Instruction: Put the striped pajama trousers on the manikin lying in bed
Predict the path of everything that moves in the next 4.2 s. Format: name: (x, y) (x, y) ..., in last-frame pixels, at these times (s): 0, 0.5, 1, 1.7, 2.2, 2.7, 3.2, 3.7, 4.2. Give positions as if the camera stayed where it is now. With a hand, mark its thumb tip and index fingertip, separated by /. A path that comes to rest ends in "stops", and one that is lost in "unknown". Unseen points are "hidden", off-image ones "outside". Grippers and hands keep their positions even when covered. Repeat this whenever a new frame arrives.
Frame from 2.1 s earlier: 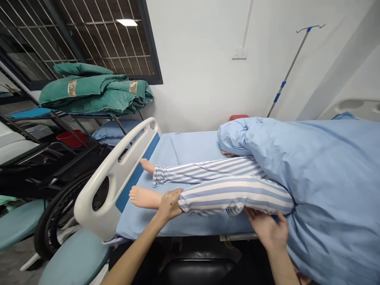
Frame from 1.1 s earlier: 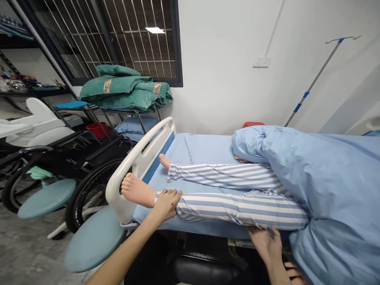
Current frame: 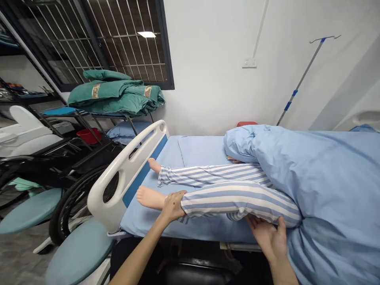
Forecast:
care training manikin: (152, 199) (119, 179) (126, 187) (172, 201) (131, 183) (130, 191) (140, 199) stops
blue and white striped pajama trousers: (240, 197) (230, 207) (231, 203) (239, 190) (219, 195) (214, 200) (213, 204) (214, 207) (209, 199)
left hand: (186, 208)/(188, 195) (158, 198)/(169, 189) unknown
right hand: (280, 214)/(261, 207) (252, 217)/(243, 214) (260, 220)/(251, 217) (284, 210)/(266, 206) (259, 212)/(251, 209) (237, 216)/(235, 215) (227, 230)/(229, 231) (181, 206)/(183, 200) (179, 195)/(179, 195)

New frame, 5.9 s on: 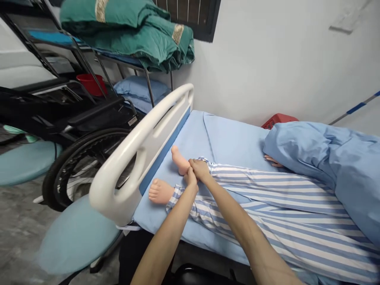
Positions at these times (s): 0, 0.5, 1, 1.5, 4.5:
care training manikin: (180, 162) (179, 162) (181, 163) (179, 160) (163, 190)
right hand: (190, 167)/(190, 164) (187, 173)/(188, 170) (188, 169)/(190, 164) (187, 171)/(187, 167) (175, 204)/(175, 192)

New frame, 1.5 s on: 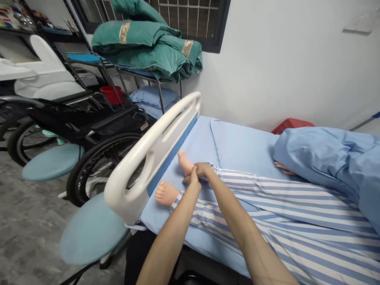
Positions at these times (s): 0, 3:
care training manikin: (186, 165) (170, 192)
right hand: (193, 176)/(194, 172) (181, 208)/(182, 196)

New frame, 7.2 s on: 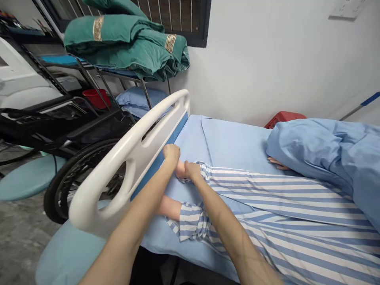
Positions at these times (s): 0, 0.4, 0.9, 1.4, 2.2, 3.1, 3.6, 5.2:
care training manikin: (180, 169) (174, 177) (177, 180) (177, 180) (178, 180) (174, 177) (179, 180) (180, 180)
right hand: (181, 178)/(186, 167) (178, 192)/(184, 175) (177, 192)/(182, 175) (178, 192)/(184, 176) (177, 190)/(184, 175) (178, 191)/(183, 176) (178, 189)/(183, 175) (178, 187)/(183, 175)

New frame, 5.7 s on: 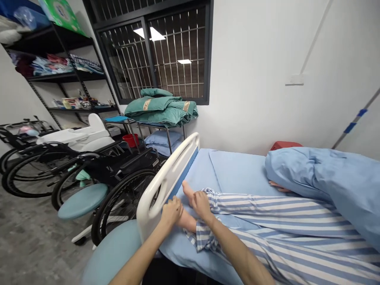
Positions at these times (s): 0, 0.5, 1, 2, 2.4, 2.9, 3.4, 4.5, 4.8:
care training manikin: (186, 221) (183, 212) (185, 211) (185, 211) (185, 211) (183, 210) (185, 210) stops
left hand: (179, 203)/(178, 202) (182, 194)/(180, 197) (177, 196)/(176, 194) (184, 193)/(182, 196) (178, 193)/(178, 195) unknown
right hand: (192, 201)/(193, 199) (187, 227)/(190, 214) (187, 225)/(191, 212) stops

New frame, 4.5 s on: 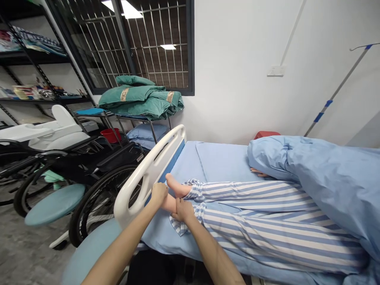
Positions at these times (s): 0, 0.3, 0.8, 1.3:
care training manikin: (170, 203) (170, 204) (170, 203) (174, 187)
right hand: (172, 215)/(177, 202) (173, 215)/(177, 202) (173, 215)/(177, 203) (176, 197)/(178, 187)

